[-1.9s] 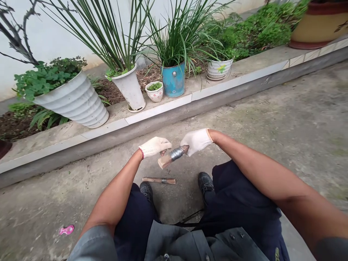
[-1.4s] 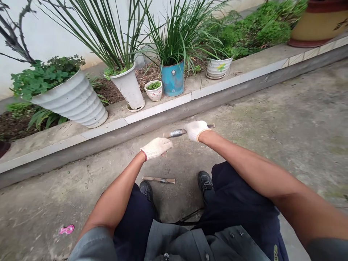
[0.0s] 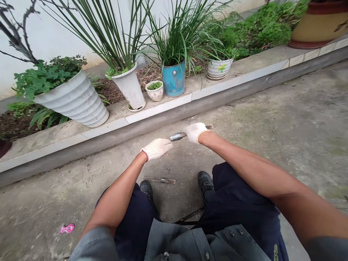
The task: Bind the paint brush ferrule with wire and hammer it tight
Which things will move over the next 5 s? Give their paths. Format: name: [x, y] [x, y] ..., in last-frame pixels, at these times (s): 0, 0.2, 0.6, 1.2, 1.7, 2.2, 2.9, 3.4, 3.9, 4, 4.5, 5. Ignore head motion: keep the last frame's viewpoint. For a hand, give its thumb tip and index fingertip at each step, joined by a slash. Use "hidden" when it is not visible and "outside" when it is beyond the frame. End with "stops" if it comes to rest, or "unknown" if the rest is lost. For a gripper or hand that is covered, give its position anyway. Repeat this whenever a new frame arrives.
wooden stick with thick silver wire coil: [179, 136] [179, 141] [180, 156] [171, 126] [173, 120] [175, 116] [176, 115] [180, 132] [174, 135] [172, 119] [179, 142] [172, 129]
left hand: [173, 145]/[169, 152] [172, 145]/[169, 152] [172, 147]/[168, 153] [171, 137]/[173, 143] [162, 125]/[171, 136] [173, 141]/[174, 132] [173, 145]/[175, 135] [173, 146]/[175, 148] [173, 141]/[172, 147] [173, 139]/[174, 146] [171, 143]/[170, 150] [173, 140]/[172, 147]
right hand: [191, 137]/[188, 135] [190, 139]/[188, 139] [195, 153]/[192, 153] [180, 131]/[181, 130] [182, 130]/[183, 130] [179, 130]/[177, 127] [180, 128]/[180, 128] [190, 131]/[189, 131] [184, 144]/[184, 141] [180, 132]/[180, 131] [191, 141]/[188, 141] [181, 140]/[181, 138]

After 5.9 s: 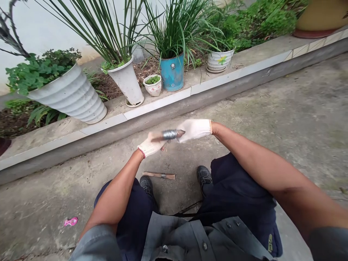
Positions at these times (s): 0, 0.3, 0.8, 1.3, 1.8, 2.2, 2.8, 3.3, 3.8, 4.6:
wooden stick with thick silver wire coil: [170, 135] [173, 114] [176, 154] [172, 113] [178, 154] [170, 114] [177, 150] [173, 117] [176, 150] [178, 148]
right hand: [181, 142]/[183, 139] [183, 123]/[184, 121] [192, 150]/[191, 150] [180, 122]/[182, 120] [195, 151]/[192, 151] [180, 125]/[180, 124] [192, 149]/[191, 147] [185, 124]/[184, 122] [191, 150]/[190, 148] [193, 144]/[190, 143]

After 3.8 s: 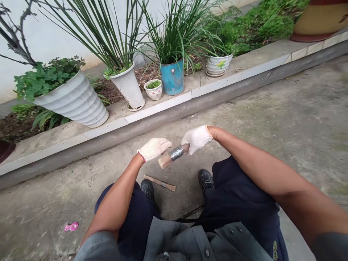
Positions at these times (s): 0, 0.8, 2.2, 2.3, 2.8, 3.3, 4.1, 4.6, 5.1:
wooden stick with thick silver wire coil: [177, 153] [179, 151] [178, 150] [173, 135] [179, 145] [179, 154] [180, 152] [170, 127] [180, 162]
thin wooden stick with small wire coil: [160, 183] [159, 185] [159, 184] [160, 185] [158, 186] [158, 188] [160, 183] [162, 190] [167, 199]
left hand: [171, 145]/[168, 151] [170, 145]/[168, 151] [174, 146]/[172, 152] [173, 144]/[173, 151] [172, 148]/[169, 155] [174, 148]/[171, 153] [171, 150]/[170, 155] [168, 150]/[169, 156] [173, 171]/[173, 176]
right hand: [192, 154]/[191, 151] [194, 147]/[191, 147] [190, 155]/[186, 152] [183, 145]/[182, 142] [194, 144]/[190, 143] [192, 157]/[189, 154] [196, 149]/[192, 149] [176, 145]/[177, 142] [187, 159]/[187, 158]

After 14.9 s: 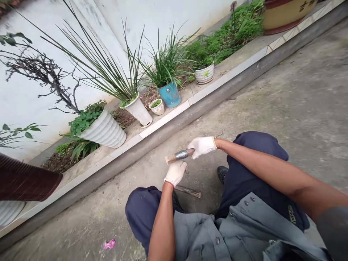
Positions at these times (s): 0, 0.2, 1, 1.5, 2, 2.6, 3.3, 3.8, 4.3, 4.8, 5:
wooden stick with thick silver wire coil: [182, 154] [183, 141] [179, 147] [199, 162] [182, 156] [192, 157] [169, 127] [181, 144] [174, 124] [187, 148] [180, 141]
thin wooden stick with small wire coil: [188, 191] [189, 188] [189, 188] [189, 186] [187, 187] [185, 187] [177, 171] [178, 172] [177, 168] stops
left hand: [185, 162]/[189, 170] [189, 168]/[192, 172] [186, 165]/[189, 169] [187, 165]/[190, 169] [184, 163]/[186, 168] [180, 158]/[182, 164] [175, 139]/[177, 142] [172, 138]/[172, 143] [180, 138]/[182, 144] [176, 140]/[177, 144] [177, 141]/[177, 146]
right hand: [195, 158]/[195, 156] [195, 145]/[194, 144] [190, 154]/[192, 153] [208, 157]/[205, 156] [195, 159]/[196, 156] [203, 152]/[201, 152] [178, 128]/[178, 127] [191, 137]/[189, 138] [182, 127]/[184, 127] [197, 139]/[195, 140] [190, 140]/[191, 139]

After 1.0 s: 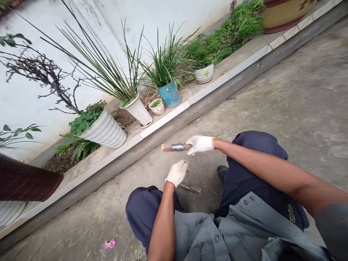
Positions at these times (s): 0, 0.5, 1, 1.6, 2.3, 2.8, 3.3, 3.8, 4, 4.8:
wooden stick with thick silver wire coil: [179, 147] [199, 161] [182, 155] [192, 157] [169, 126] [181, 144] [174, 124] [187, 147] [180, 141] [187, 146]
thin wooden stick with small wire coil: [189, 188] [189, 186] [187, 187] [185, 187] [177, 171] [178, 172] [177, 168] [178, 169] stops
left hand: [186, 164]/[189, 169] [187, 165]/[190, 169] [184, 162]/[186, 167] [180, 158]/[182, 164] [175, 139]/[177, 142] [172, 138]/[172, 143] [180, 138]/[182, 144] [176, 139]/[177, 143] [177, 141]/[177, 145] [177, 141]/[177, 146]
right hand: [190, 154]/[192, 153] [208, 157]/[206, 156] [195, 159]/[196, 155] [203, 152]/[201, 152] [178, 128]/[178, 127] [191, 136]/[189, 138] [182, 127]/[184, 126] [197, 139]/[195, 140] [190, 139]/[191, 139] [198, 139]/[197, 140]

